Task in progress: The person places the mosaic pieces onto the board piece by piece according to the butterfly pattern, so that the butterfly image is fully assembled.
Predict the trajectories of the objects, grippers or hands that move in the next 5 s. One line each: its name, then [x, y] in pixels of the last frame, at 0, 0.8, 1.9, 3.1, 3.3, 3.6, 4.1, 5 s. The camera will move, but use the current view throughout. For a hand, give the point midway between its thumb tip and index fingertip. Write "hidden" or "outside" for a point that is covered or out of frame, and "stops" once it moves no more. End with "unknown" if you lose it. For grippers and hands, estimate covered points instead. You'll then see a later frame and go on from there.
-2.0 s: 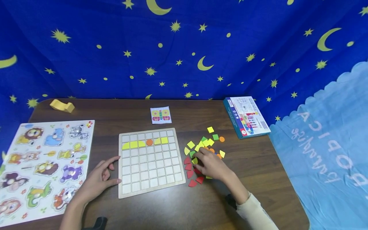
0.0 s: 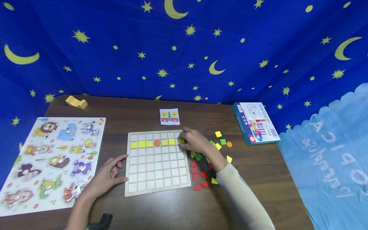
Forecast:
yellow square tile: hidden hidden [198, 148] [157, 150] [147, 152] [136, 152] stops
right hand: [177, 143] [176, 142] [197, 149] [158, 151] [147, 153] [137, 153] [134, 151] [171, 143]

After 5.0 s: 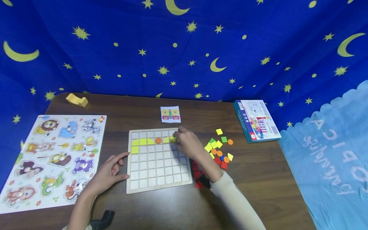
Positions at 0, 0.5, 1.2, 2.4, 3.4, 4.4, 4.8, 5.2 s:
orange round tile: [220, 153] [220, 153] [220, 152] [167, 148] [142, 149] stops
right hand: [172, 141] [214, 146] [219, 155] [166, 149] [141, 149] [193, 148] [206, 152] [206, 153]

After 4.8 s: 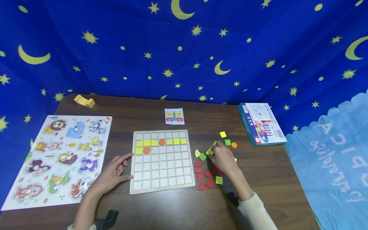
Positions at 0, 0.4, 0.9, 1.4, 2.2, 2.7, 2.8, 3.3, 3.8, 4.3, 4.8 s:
yellow square tile: [209, 152] [209, 152] [205, 149] [180, 147] [155, 150] stops
green square tile: [202, 157] [202, 157] [202, 157] [202, 157] [202, 157] [202, 157] [202, 157] [202, 156] [202, 156] [204, 154] [188, 150]
right hand: [209, 154] [209, 155] [204, 152] [180, 149] [154, 151] [156, 149] [160, 149] [192, 153] [202, 157] [203, 156] [186, 151]

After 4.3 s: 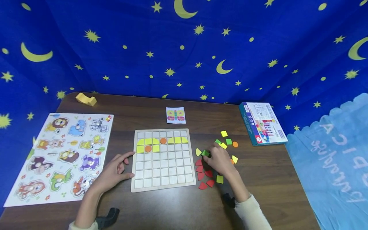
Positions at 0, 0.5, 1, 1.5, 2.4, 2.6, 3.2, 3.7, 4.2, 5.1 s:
green square tile: [205, 153] [188, 149] [171, 146] [164, 147] stops
yellow square tile: [219, 147] [219, 147] [219, 147] [219, 147] hidden hidden [221, 146] [222, 145] [191, 144] [171, 147]
right hand: [204, 155] [187, 150] [169, 148] [162, 149] [201, 144] [212, 147] [218, 147] [217, 148] [191, 146] [171, 147]

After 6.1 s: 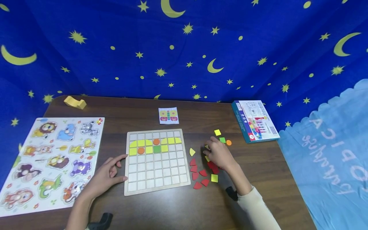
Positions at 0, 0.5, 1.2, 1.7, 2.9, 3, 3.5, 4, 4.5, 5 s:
orange round tile: [213, 153] [214, 153] [213, 151] [190, 147] [172, 148] stops
yellow square tile: [217, 145] [217, 145] [217, 145] [217, 145] [217, 145] [217, 145] [217, 145] [217, 144] [218, 145] [207, 144]
right hand: [203, 150] [213, 156] [211, 154] [189, 149] [171, 149] [174, 148] [207, 147] [216, 148] [217, 149] [205, 147]

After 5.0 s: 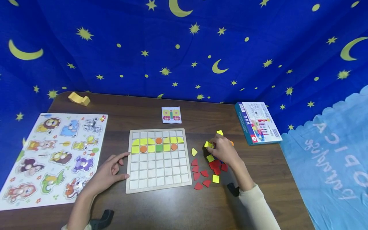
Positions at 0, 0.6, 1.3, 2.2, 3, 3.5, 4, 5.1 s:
yellow square tile: [209, 145] [186, 146] [181, 146] stops
yellow quarter-circle tile: [194, 152] [194, 152] [194, 152] [194, 152] [194, 151] [193, 151] [184, 150] [138, 158]
right hand: [207, 147] [184, 148] [179, 147] [195, 149] [193, 154] [193, 153] [183, 152] [141, 160]

